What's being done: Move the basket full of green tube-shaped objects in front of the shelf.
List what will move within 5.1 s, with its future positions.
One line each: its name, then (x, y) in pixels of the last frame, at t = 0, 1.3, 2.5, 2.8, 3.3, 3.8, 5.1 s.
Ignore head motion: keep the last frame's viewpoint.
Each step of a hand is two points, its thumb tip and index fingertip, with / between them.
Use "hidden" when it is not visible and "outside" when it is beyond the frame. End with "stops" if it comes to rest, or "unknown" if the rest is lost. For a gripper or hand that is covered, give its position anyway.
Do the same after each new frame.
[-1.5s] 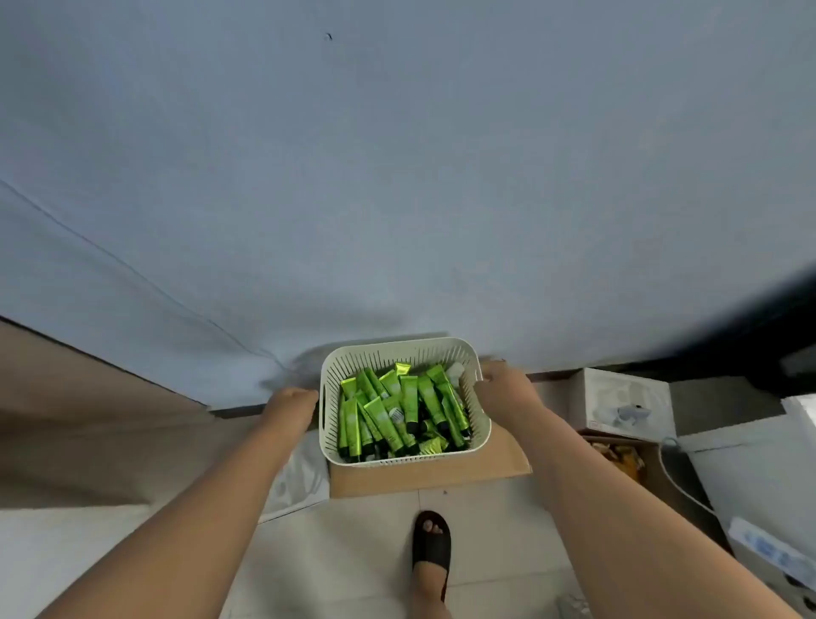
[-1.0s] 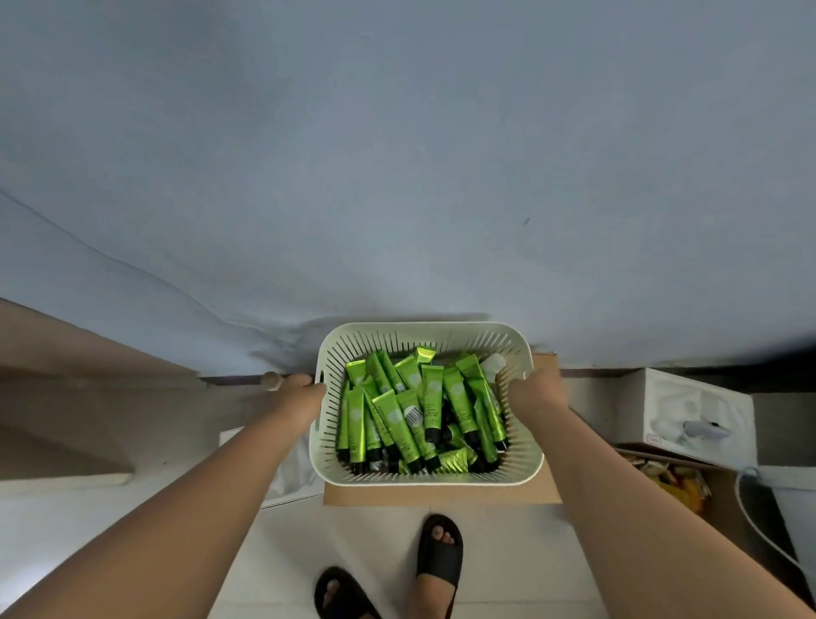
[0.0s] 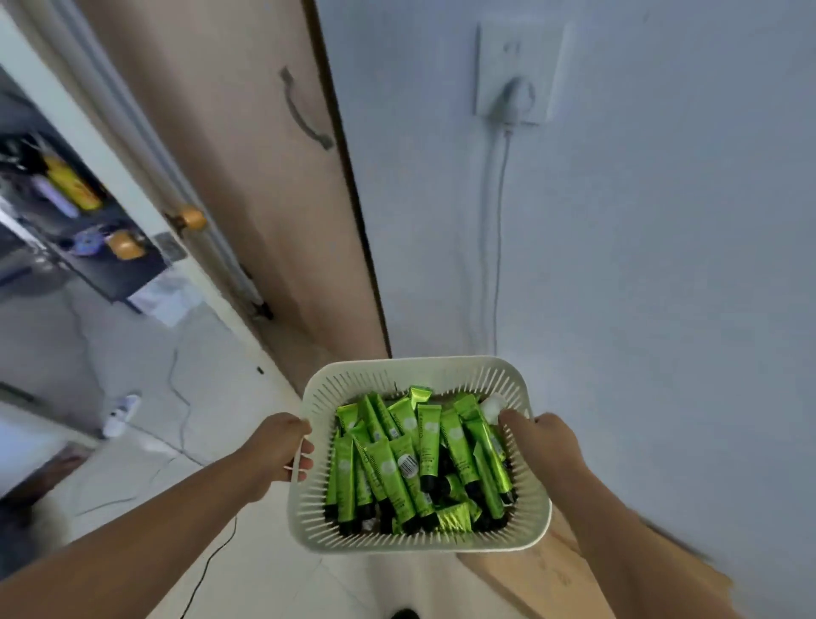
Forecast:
pale green slotted basket of tubes: (420, 456) outside outside hidden hidden hidden hidden
left hand: (309, 431)/(308, 438) outside outside outside unknown
right hand: (505, 414)/(515, 443) outside outside outside outside unknown

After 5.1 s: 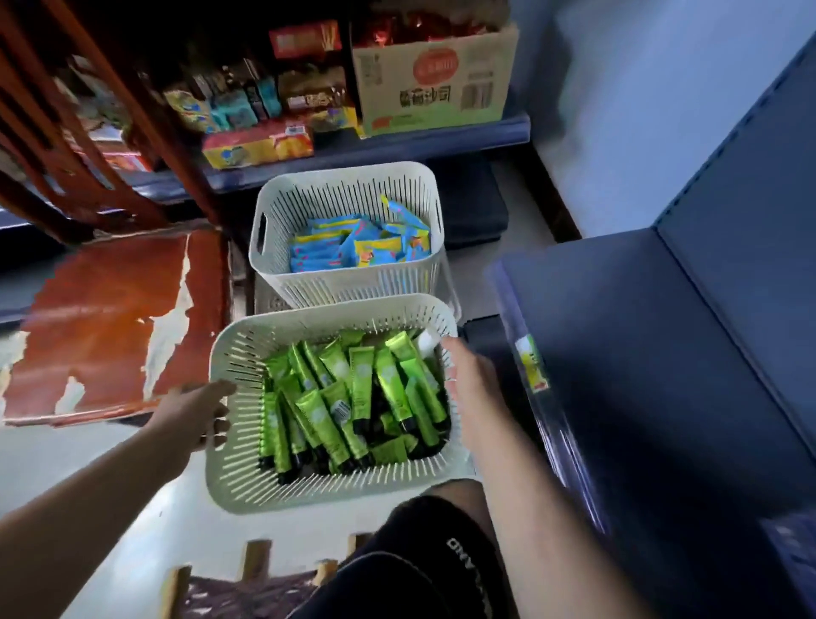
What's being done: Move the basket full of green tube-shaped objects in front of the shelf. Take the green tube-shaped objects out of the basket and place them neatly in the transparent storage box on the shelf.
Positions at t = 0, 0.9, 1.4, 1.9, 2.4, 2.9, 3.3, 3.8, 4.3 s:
pale green slotted basket of tubes: (339, 403) (267, 466) (346, 436) (376, 413) (401, 430) stops
green tube with black cap: (361, 387) (361, 387) (361, 387) (361, 387) (402, 394) (423, 379) (467, 365) outside outside
green tube with black cap: (393, 387) (393, 387) (393, 387) (393, 387) (393, 387) (441, 406) (499, 441) outside outside
left hand: (236, 390)/(233, 401) (280, 411)/(277, 422) (316, 407)/(311, 418) (328, 398)/(317, 392) (410, 419)/(399, 417) (426, 401)/(415, 402) (472, 377)/(465, 383) outside outside
right hand: (442, 337)/(440, 363) (439, 365)/(443, 387) (445, 379)/(448, 389) (447, 390)/(452, 375) (442, 426)/(443, 426) (446, 396)/(449, 406) (532, 393)/(533, 393) outside outside

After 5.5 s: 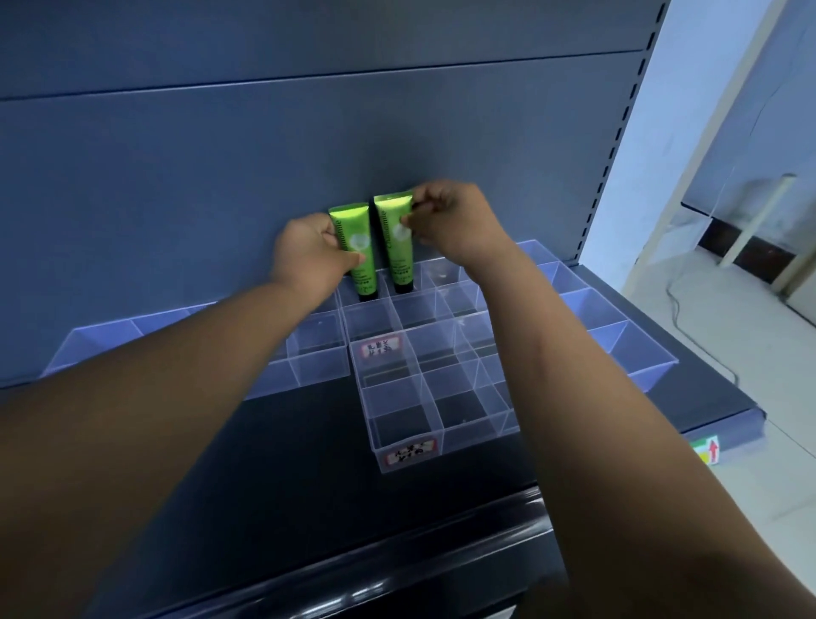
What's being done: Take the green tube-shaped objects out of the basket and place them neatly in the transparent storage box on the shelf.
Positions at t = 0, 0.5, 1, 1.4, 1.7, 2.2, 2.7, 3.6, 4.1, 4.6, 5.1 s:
green tube with black cap: (357, 250) (354, 261) (356, 261) (356, 261) (361, 272) stops
green tube with black cap: (398, 240) (399, 251) (398, 250) (398, 250) (399, 255) (401, 263) stops
left hand: (359, 261)/(349, 248) (355, 271)/(335, 259) (358, 268)/(339, 254) (356, 266)/(338, 258) (325, 264)/(292, 263) unknown
right hand: (403, 225)/(411, 220) (411, 240)/(417, 232) (420, 235)/(414, 217) (429, 223)/(416, 204) (349, 242)/(368, 229) unknown

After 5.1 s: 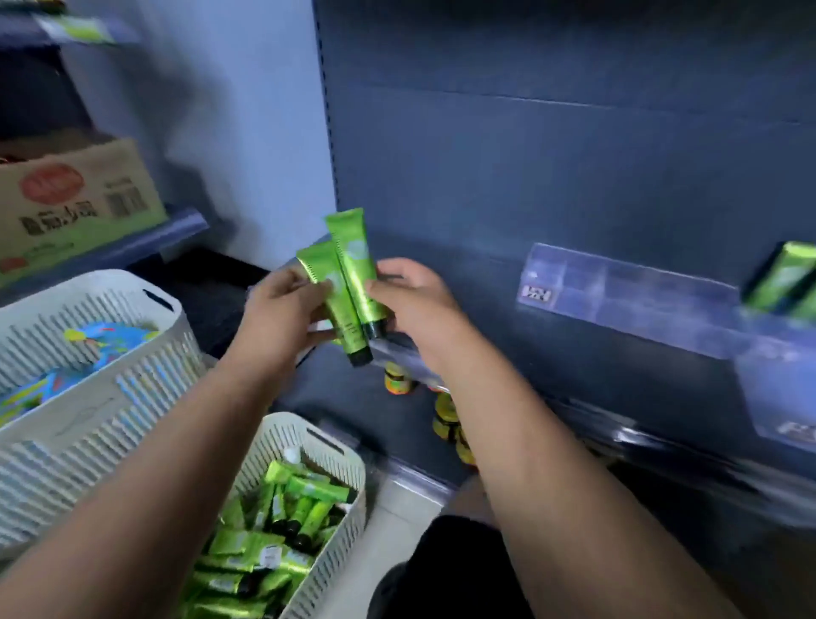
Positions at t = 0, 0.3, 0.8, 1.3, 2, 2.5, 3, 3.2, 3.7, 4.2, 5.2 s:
green tube with black cap: (337, 301) (598, 244) outside outside outside outside outside outside outside outside outside
green tube with black cap: (358, 272) (665, 249) outside outside outside outside outside outside outside outside outside
left hand: (331, 288)/(333, 282) (577, 224)/(582, 212) outside outside outside outside outside outside outside outside (660, 282)/(601, 235)
right hand: (366, 289)/(367, 277) (654, 273)/(654, 240) outside outside outside outside outside outside outside outside (735, 288)/(733, 250)

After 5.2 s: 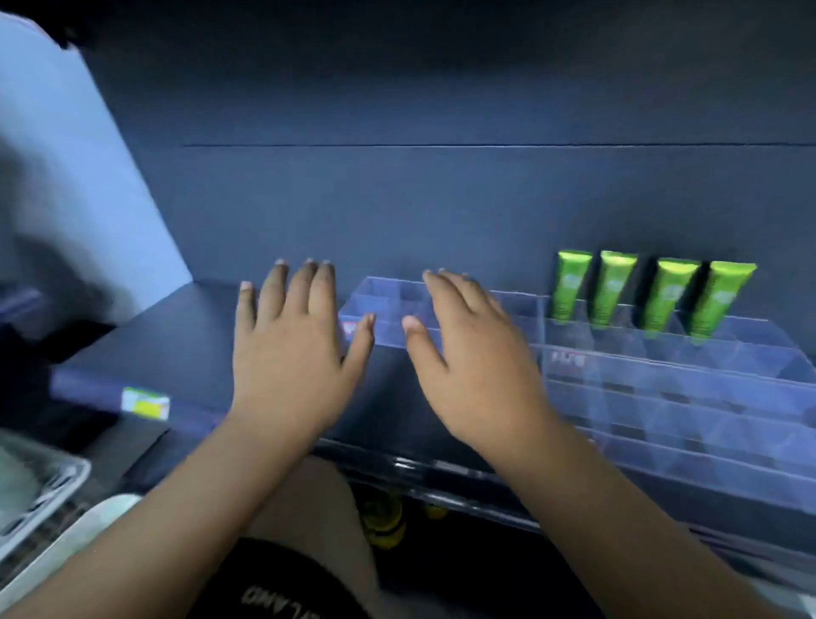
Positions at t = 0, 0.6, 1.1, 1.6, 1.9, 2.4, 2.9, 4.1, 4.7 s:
green tube with black cap: hidden outside outside outside outside outside (2, 404) (796, 252) (813, 284)
green tube with black cap: hidden hidden (87, 580) (155, 580) (146, 574) (44, 572) (136, 374) outside outside
left hand: (363, 317)/(317, 275) outside outside outside outside outside (45, 410)/(42, 400) (809, 233)/(806, 206) outside
right hand: (414, 317)/(430, 276) outside (106, 607)/(108, 614) (152, 616)/(165, 618) outside (32, 589)/(37, 578) (126, 392)/(120, 383) outside outside

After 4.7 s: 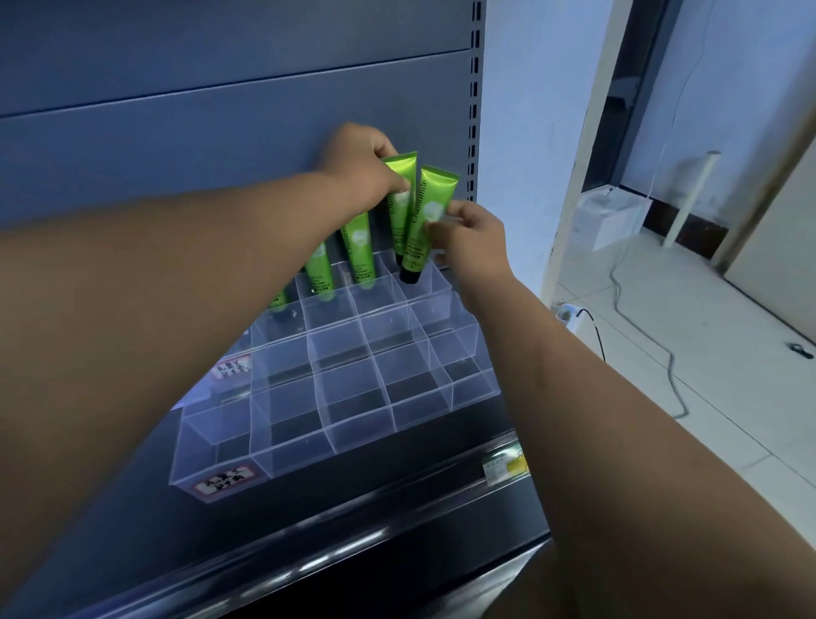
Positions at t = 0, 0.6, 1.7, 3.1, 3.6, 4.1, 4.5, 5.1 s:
green tube with black cap: (400, 204) (394, 230) (395, 222) (387, 221) (387, 221) (390, 222) (392, 221) (388, 214)
green tube with black cap: (426, 225) (417, 214) (406, 242) stops
left hand: (412, 191)/(396, 178) (397, 197)/(396, 176) (378, 187)/(386, 191) (363, 188)/(386, 189) (370, 192)/(386, 191) (377, 191)/(388, 194) (384, 188)/(390, 189) (369, 165)/(362, 183)
right hand: (429, 231)/(427, 218) (424, 223)/(420, 205) (413, 252)/(409, 234) (412, 258)/(410, 241) (412, 257)/(412, 239) (410, 257)/(412, 239) (412, 258)/(411, 240) (412, 242)/(426, 233)

